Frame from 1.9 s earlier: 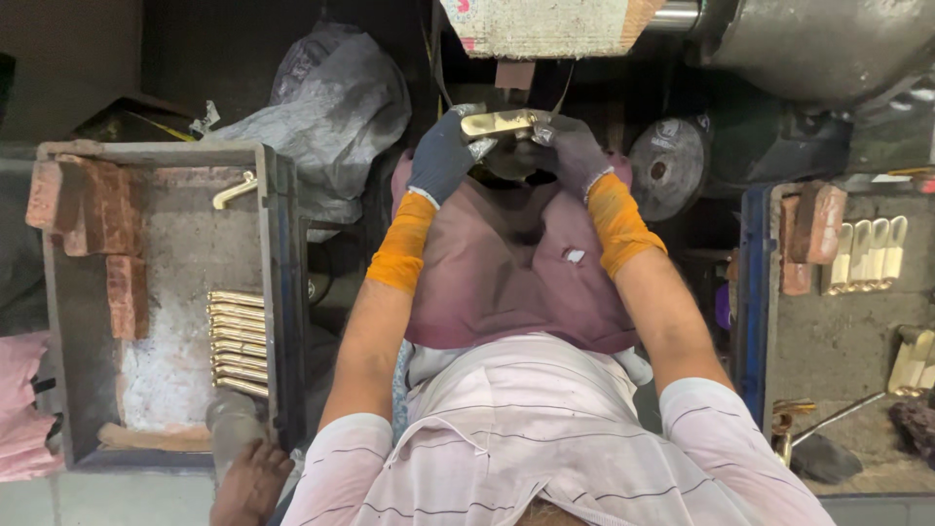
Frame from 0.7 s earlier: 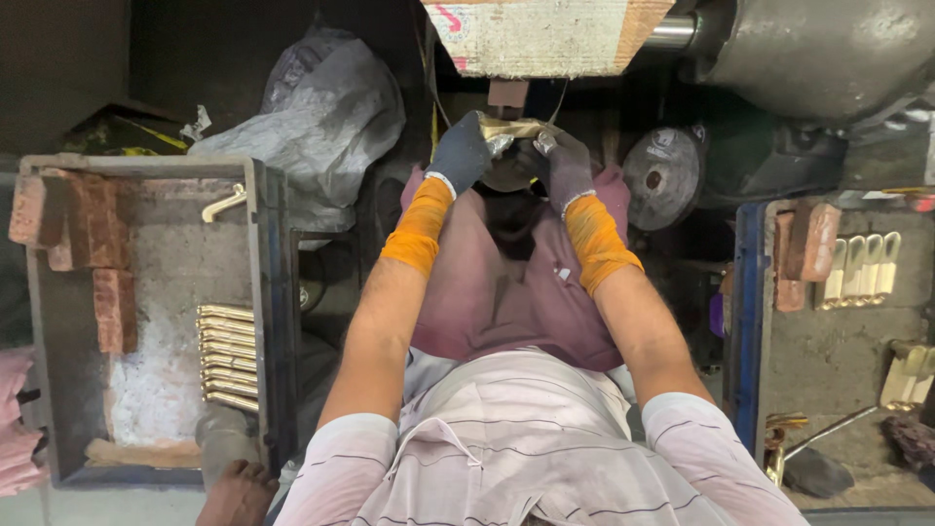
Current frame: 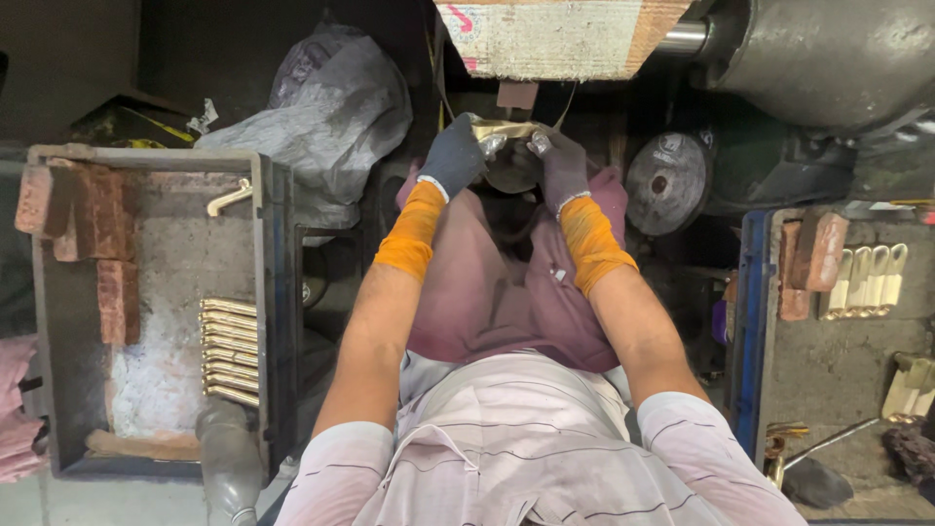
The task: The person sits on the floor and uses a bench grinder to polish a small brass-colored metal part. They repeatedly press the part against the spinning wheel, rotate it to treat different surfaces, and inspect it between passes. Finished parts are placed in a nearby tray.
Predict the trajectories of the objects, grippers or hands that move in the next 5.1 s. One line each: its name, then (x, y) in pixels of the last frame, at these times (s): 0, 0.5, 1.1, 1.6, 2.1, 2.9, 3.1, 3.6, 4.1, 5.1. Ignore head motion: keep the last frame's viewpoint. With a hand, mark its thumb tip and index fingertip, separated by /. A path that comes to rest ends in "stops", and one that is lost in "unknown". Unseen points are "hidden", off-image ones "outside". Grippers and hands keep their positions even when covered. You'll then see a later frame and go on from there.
brass lever handle: (507, 130) (514, 130) (494, 128) (506, 130) (516, 131) (532, 149) (536, 178) (550, 210) (551, 220) (551, 219)
left hand: (495, 142)/(481, 127) (497, 141)/(482, 120) (487, 138)/(466, 124) (496, 140)/(475, 124) (495, 141)/(484, 119) (528, 157)/(507, 142) (535, 215)/(517, 180) (546, 261)/(530, 220) (549, 271)/(530, 228) (541, 270)/(524, 222)
right hand: (535, 137)/(528, 125) (541, 136)/(534, 130) (525, 132)/(519, 126) (534, 134)/(528, 130) (542, 136)/(536, 130) (547, 163)/(541, 153) (566, 175)/(543, 158) (575, 195)/(550, 172) (576, 203)/(549, 175) (583, 206)/(557, 161)

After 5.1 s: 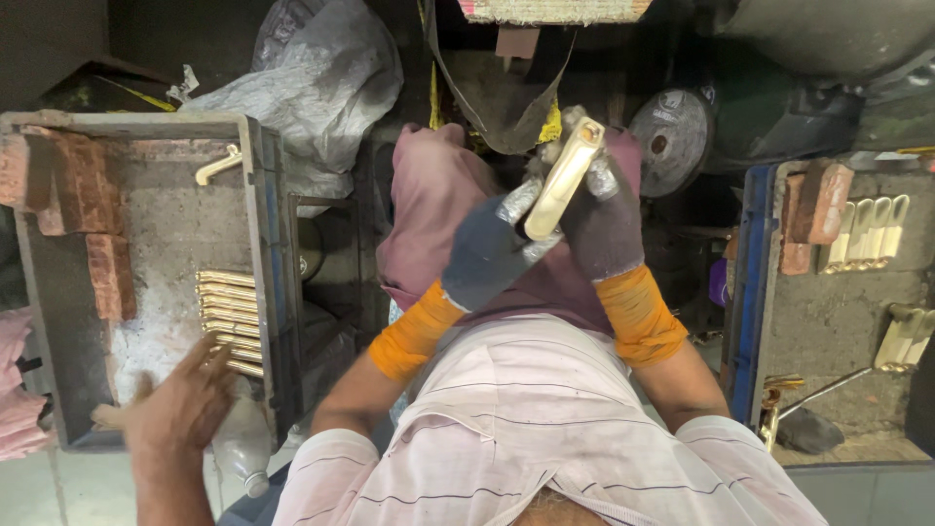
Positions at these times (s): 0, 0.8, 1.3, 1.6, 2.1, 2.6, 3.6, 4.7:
brass lever handle: (564, 180) (510, 89) (511, 90) (510, 91) (494, 89) (483, 108) (522, 204) (522, 176)
left hand: (552, 234)/(535, 184) (497, 99)/(480, 89) (499, 95)/(480, 80) (500, 92)/(475, 77) (486, 93)/(466, 87) (481, 124)/(460, 108) (453, 165)/(455, 141) (471, 151)/(487, 151)
right hand: (599, 164)/(570, 117) (545, 88)/(531, 79) (541, 91)/(529, 89) (539, 90)/(528, 87) (530, 89)/(516, 85) (529, 99)/(505, 92) (538, 181)/(505, 171) (542, 204)/(537, 162)

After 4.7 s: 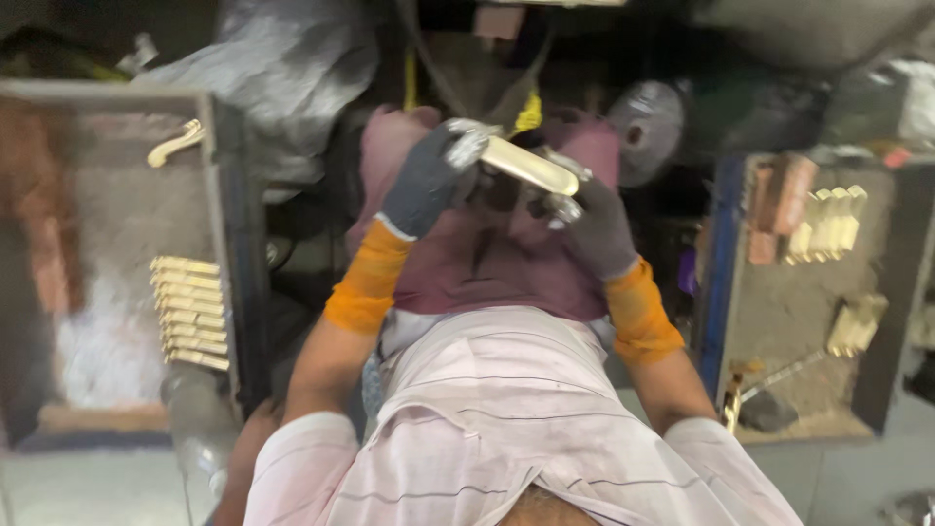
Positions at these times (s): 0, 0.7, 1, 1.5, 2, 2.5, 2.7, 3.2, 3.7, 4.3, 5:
brass lever handle: (524, 164) (499, 96) (506, 89) (466, 81) (488, 82) (495, 95) (501, 103) (508, 111) (508, 80) (490, 79) (500, 80)
reddish-brown polishing compound bar: (789, 193) (791, 175) (693, 135) (487, 109) (530, 94) (752, 166) (768, 179) (776, 213) stops
left hand: (473, 136)/(488, 137) (483, 104)/(472, 83) (469, 78)/(474, 80) (462, 70)/(465, 74) (454, 63)/(457, 71) (460, 77)/(463, 73) (465, 84)/(467, 82) (466, 91)/(476, 96) (466, 58)/(477, 74) (445, 54)/(462, 73) (458, 54)/(475, 72)
right hand: (546, 193)/(540, 150) (760, 175)/(809, 179) (660, 149)/(697, 129) (485, 106)/(490, 92) (518, 104)/(542, 68) (712, 169)/(747, 152) (741, 183)/(787, 176) (563, 160)/(578, 111) (531, 94)/(529, 80) (516, 93)/(513, 87) (525, 91)/(523, 91)

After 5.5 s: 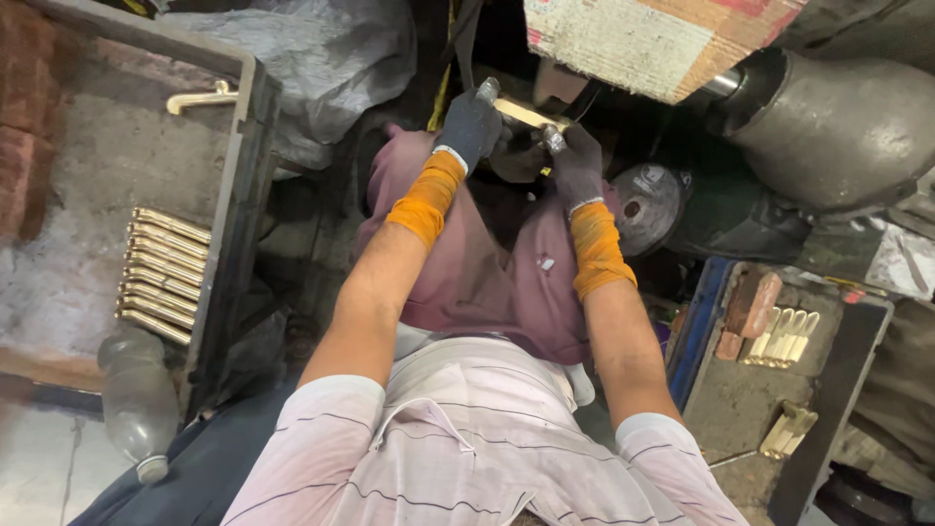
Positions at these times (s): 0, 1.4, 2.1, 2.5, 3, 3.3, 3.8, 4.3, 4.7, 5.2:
brass lever handle: (526, 115) (545, 122) (534, 124) (533, 123) (533, 121) (535, 191) (548, 230) (546, 238) (559, 220) (544, 120)
left hand: (492, 81)/(501, 104) (513, 86)/(522, 109) (517, 134)/(505, 115) (509, 101)/(507, 98) (508, 103)/(503, 92) (517, 126)/(517, 161) (478, 156)/(459, 153) (539, 162)/(544, 168) (528, 166)/(548, 171) (519, 100)/(521, 104)
right hand: (547, 126)/(546, 136) (564, 134)/(556, 137) (553, 141)/(548, 140) (553, 143)/(545, 146) (554, 145)/(546, 149) (538, 237)/(539, 229) (514, 284)/(536, 267) (511, 296)/(537, 265) (554, 263)/(582, 227) (564, 136)/(554, 126)

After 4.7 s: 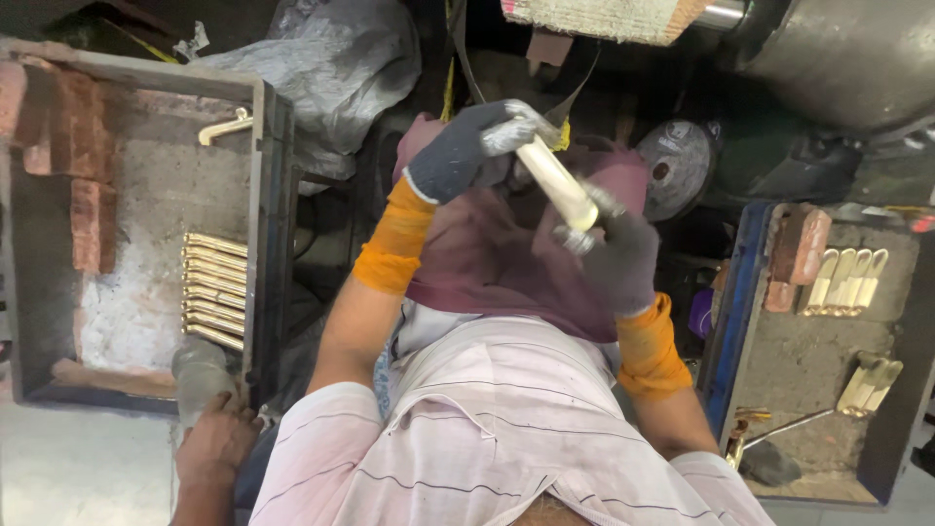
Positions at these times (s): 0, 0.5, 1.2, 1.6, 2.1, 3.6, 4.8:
brass lever handle: (554, 180) (544, 86) (544, 85) (535, 80) (543, 87) (551, 189) (534, 109)
left hand: (513, 128)/(537, 131) (514, 69)/(518, 74) (518, 59)/(520, 70) (502, 64)/(508, 69) (516, 75)/(519, 76) (536, 126)/(556, 128) (517, 96)/(532, 88)
right hand: (554, 225)/(580, 185) (567, 99)/(557, 91) (567, 96)/(559, 99) (564, 89)/(557, 85) (567, 97)/(559, 98) (539, 236)/(551, 212) (507, 121)/(540, 137)

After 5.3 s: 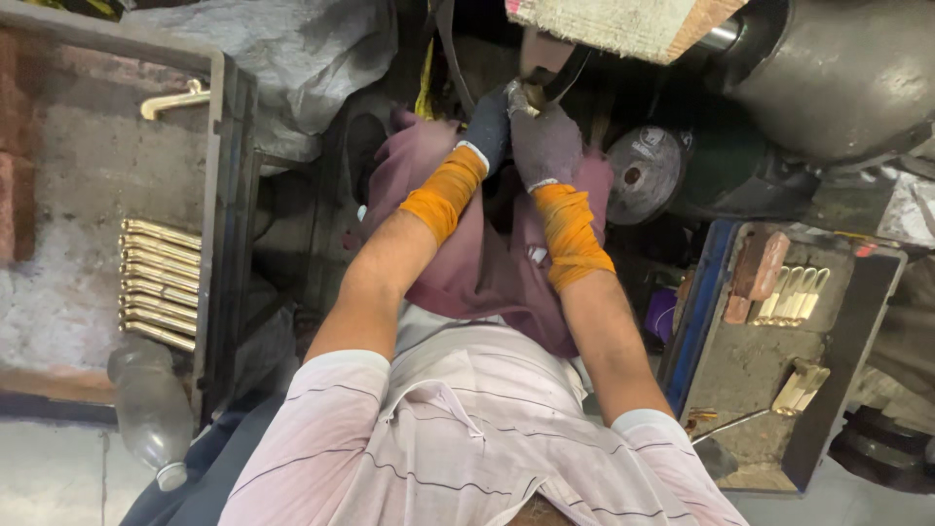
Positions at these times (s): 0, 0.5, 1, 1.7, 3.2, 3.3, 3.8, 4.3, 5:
brass lever handle: (530, 98) (524, 94) (528, 96) (522, 97) (558, 195) (568, 203) (588, 217) (603, 206) (599, 201)
left hand: (510, 90)/(526, 93) (503, 84)/(523, 84) (506, 85)/(526, 89) (502, 84)/(519, 90) (494, 112)/(533, 123) (521, 126)/(552, 141) (562, 166)/(577, 162) (577, 267)/(578, 224) (575, 260)/(571, 216)
right hand: (515, 90)/(537, 114) (508, 91)/(532, 116) (512, 91)/(536, 110) (508, 83)/(529, 105) (548, 242)/(565, 220) (557, 247)/(574, 222) (576, 257)/(598, 220) (645, 186)/(619, 144) (639, 172)/(609, 145)

